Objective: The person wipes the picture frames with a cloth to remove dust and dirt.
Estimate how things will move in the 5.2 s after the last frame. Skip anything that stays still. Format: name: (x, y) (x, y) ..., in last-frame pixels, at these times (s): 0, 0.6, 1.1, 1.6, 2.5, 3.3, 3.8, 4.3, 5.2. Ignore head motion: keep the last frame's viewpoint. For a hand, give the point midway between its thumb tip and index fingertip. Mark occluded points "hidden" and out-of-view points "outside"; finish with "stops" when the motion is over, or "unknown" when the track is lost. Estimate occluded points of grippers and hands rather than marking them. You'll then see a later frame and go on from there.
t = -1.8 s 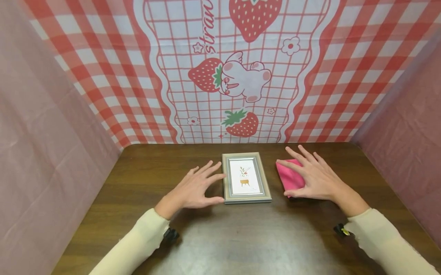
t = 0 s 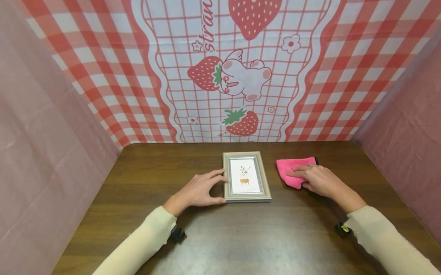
pink cloth: (296, 170) (291, 167) (275, 176) (271, 187) (268, 178) (263, 158) (263, 160) (265, 168) (270, 186)
right hand: (298, 178) (295, 171) (279, 180) (272, 195) (268, 185) (265, 161) (264, 163) (266, 172) (270, 195)

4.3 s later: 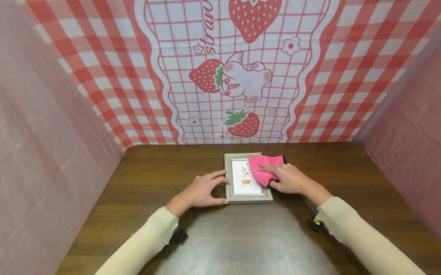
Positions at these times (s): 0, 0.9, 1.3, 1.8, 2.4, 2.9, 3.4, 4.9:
pink cloth: (266, 169) (271, 187) (271, 186) (266, 172) (263, 159) (263, 160) (266, 170) (271, 185)
right hand: (267, 173) (271, 195) (271, 192) (267, 176) (265, 161) (264, 163) (267, 174) (272, 190)

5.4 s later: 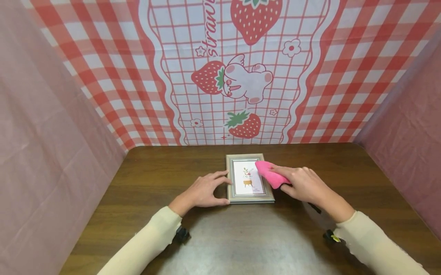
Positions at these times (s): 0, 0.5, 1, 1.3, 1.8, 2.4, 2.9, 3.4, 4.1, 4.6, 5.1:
pink cloth: (274, 175) (279, 158) (281, 152) (276, 153) (271, 156) (264, 156) (263, 156) (263, 156) (265, 165) (268, 174) (269, 178)
right hand: (278, 176) (286, 159) (289, 150) (284, 153) (276, 155) (266, 155) (266, 156) (266, 158) (269, 170) (272, 180) (273, 184)

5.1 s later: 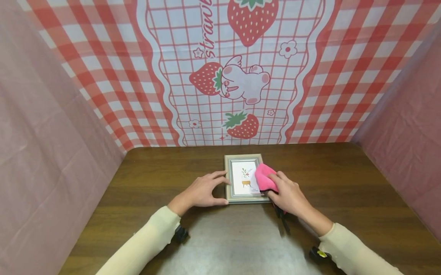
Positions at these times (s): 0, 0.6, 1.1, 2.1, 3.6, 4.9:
pink cloth: (267, 178) (266, 176) (264, 167) (263, 157) (267, 171) (267, 171)
right hand: (271, 184) (270, 181) (269, 171) (266, 157) (269, 175) (270, 175)

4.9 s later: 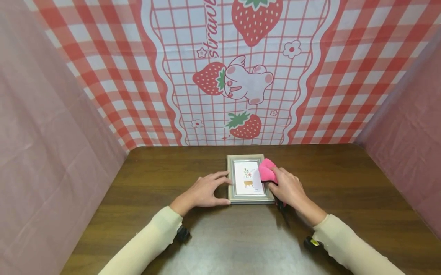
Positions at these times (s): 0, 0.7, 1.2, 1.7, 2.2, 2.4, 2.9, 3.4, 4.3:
pink cloth: (269, 172) (267, 159) (266, 158) (271, 157) (274, 151) (272, 150) (263, 150) (260, 155) (260, 156)
right hand: (273, 175) (270, 161) (270, 160) (273, 157) (278, 147) (276, 147) (267, 151) (264, 160) (263, 162)

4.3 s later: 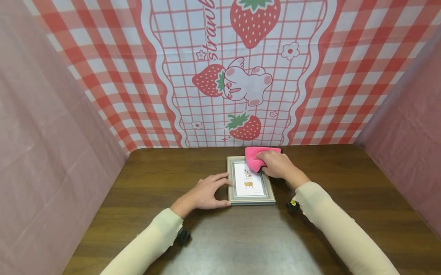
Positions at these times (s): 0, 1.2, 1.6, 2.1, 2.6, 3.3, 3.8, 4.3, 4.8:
pink cloth: (260, 157) (249, 155) (241, 155) (236, 156) (236, 156) (247, 154) (256, 155) stops
right hand: (263, 163) (252, 163) (244, 162) (239, 162) (239, 160) (250, 160) (260, 158) (261, 161) (257, 162)

